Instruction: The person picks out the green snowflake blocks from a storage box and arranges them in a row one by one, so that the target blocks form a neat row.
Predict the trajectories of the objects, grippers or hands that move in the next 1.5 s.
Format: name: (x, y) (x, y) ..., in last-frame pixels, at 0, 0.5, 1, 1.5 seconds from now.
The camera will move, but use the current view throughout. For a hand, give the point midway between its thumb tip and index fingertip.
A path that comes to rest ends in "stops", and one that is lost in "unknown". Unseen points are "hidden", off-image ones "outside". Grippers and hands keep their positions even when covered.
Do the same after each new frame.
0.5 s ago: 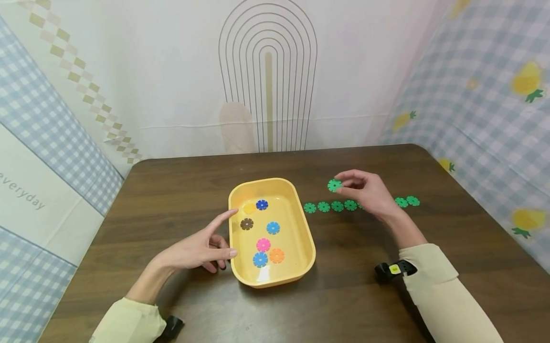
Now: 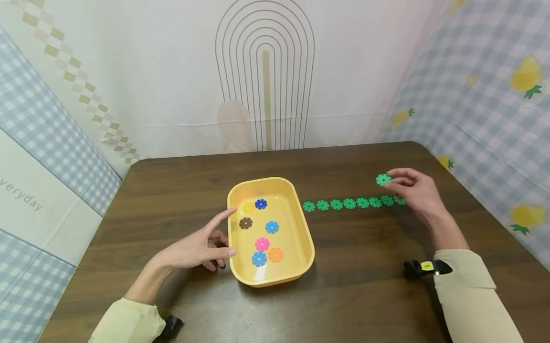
green snowflake block: (383, 180) (422, 190) (427, 196) (424, 198)
right hand: (387, 180) (423, 189) (430, 195) (430, 197)

